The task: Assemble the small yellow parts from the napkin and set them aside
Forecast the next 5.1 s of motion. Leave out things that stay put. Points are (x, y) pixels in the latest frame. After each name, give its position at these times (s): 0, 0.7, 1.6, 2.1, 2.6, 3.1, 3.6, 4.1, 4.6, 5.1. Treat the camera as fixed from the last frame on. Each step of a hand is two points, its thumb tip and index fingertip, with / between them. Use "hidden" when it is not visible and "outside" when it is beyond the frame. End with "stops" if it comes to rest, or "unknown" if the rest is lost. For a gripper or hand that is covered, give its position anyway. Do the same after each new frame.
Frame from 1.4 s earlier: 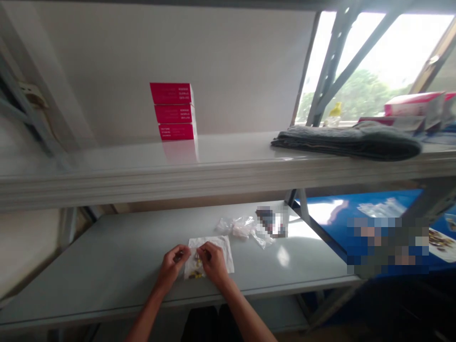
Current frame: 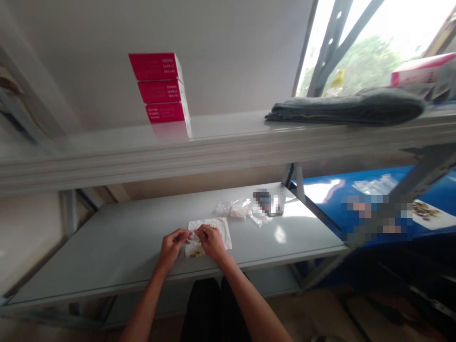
small clear zip bag: (193, 245) (161, 241) hidden hidden (156, 241) stops
small clear zip bag: hidden hidden (232, 208) (209, 215) (192, 240) (190, 249) (188, 250) (186, 245) stops
left hand: (189, 233)/(191, 236) (158, 227)/(159, 228) (173, 237)/(173, 231) (174, 233)/(173, 227) (186, 231)/(190, 232) (192, 239)/(194, 233) (192, 240)/(194, 234) (185, 234)/(186, 231) (187, 236)/(186, 236) (184, 233)/(182, 233)
right hand: (197, 231)/(197, 239) (203, 224)/(203, 237) (240, 208)/(237, 208) (217, 214)/(217, 213) (214, 236)/(213, 236) (211, 237)/(209, 239) (193, 243)/(191, 243) (219, 236)/(218, 239) (193, 235)/(192, 240) (188, 238)/(185, 242)

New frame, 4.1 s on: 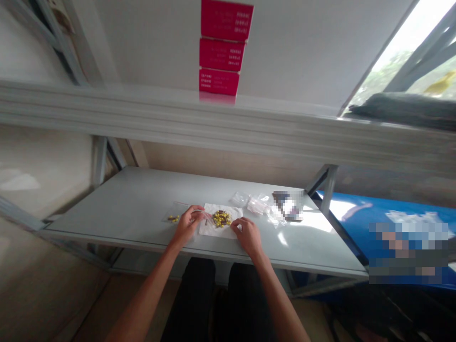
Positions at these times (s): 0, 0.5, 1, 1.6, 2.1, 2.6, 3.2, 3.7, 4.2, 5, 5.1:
right hand: (235, 224)/(233, 227) (213, 217)/(211, 221) (209, 218)/(204, 221) (226, 215)/(226, 217) unknown

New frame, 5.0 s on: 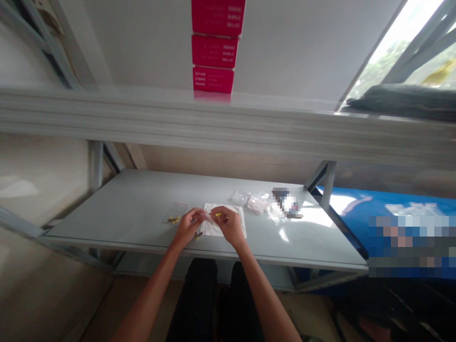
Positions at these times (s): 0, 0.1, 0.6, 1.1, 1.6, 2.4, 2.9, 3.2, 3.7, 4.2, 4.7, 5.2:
small clear zip bag: (202, 225) (203, 226) (202, 223) (203, 225) (203, 224) (203, 224) (204, 226) (204, 223) (207, 223) (214, 220) (213, 230) (219, 235)
right hand: (214, 215)/(211, 214) (213, 216)/(209, 214) (218, 222)/(214, 221) (214, 215)/(212, 218) (223, 216)/(218, 219) (220, 219)/(216, 222) (212, 213)/(209, 217) (215, 215)/(212, 217) (218, 211)/(218, 209) (221, 213)/(220, 216) (217, 223)/(218, 226) (214, 220)/(215, 223)

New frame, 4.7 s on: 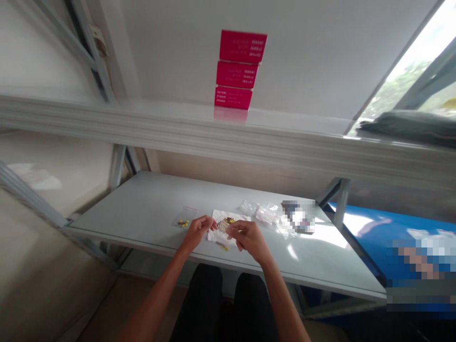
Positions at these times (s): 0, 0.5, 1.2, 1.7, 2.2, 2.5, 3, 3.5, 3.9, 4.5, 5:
left hand: (213, 220)/(216, 228) (219, 228)/(218, 229) (221, 228)/(220, 230) (220, 226)/(220, 228) (220, 227)/(219, 230) (220, 227)/(219, 231) (221, 228)/(220, 230) (215, 224)/(215, 227) (220, 227)/(218, 230) stops

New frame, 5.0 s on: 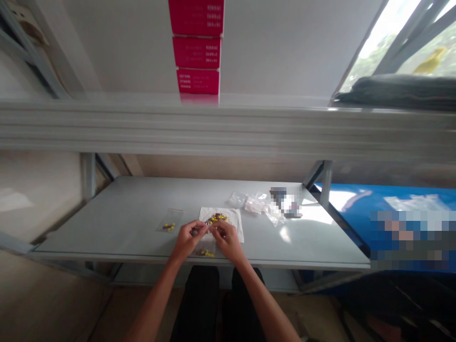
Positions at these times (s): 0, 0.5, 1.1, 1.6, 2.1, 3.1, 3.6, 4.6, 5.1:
small clear zip bag: (207, 244) (207, 240) (161, 224) stops
small clear zip bag: (237, 199) (237, 199) (237, 199) (234, 201) (209, 208) (209, 231) (201, 228) (206, 235) (205, 230)
left hand: (208, 227)/(208, 230) (206, 225)/(211, 228) (173, 209)/(171, 205) (184, 224)/(177, 207) (205, 212)/(203, 203) (205, 224)/(205, 220) (196, 218)/(194, 218) (208, 227)/(209, 226) (206, 223)/(205, 226)
right hand: (211, 226)/(209, 232) (214, 226)/(213, 233) (219, 219)/(214, 229) (236, 203)/(233, 196) (216, 207)/(213, 204) (216, 221)/(214, 225) (219, 226)/(213, 225) (213, 226)/(210, 226) (219, 222)/(213, 217)

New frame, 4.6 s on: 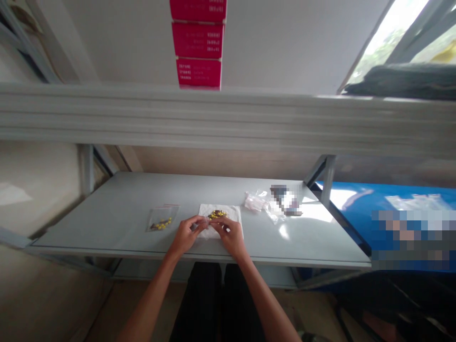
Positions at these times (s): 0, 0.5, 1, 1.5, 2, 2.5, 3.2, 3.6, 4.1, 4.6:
small clear zip bag: (206, 231) (205, 226) (202, 225) (204, 233) (200, 226) (203, 232) (197, 229) (198, 230) (199, 231) (194, 229)
left hand: (208, 223)/(209, 222) (206, 219)/(205, 222) (204, 219)/(206, 214) (209, 222)/(209, 218) (200, 215)/(205, 218) (210, 224)/(210, 219) (199, 215)/(202, 215) (202, 217)/(201, 215) (206, 220)/(205, 219) (196, 213)/(199, 219)
right hand: (213, 222)/(210, 223) (220, 218)/(213, 214) (225, 219)/(218, 217) (212, 222)/(212, 223) (221, 218)/(217, 218) (213, 221)/(211, 223) (220, 220)/(215, 221) (218, 220)/(213, 222) (212, 222)/(207, 223) (217, 222)/(211, 220)

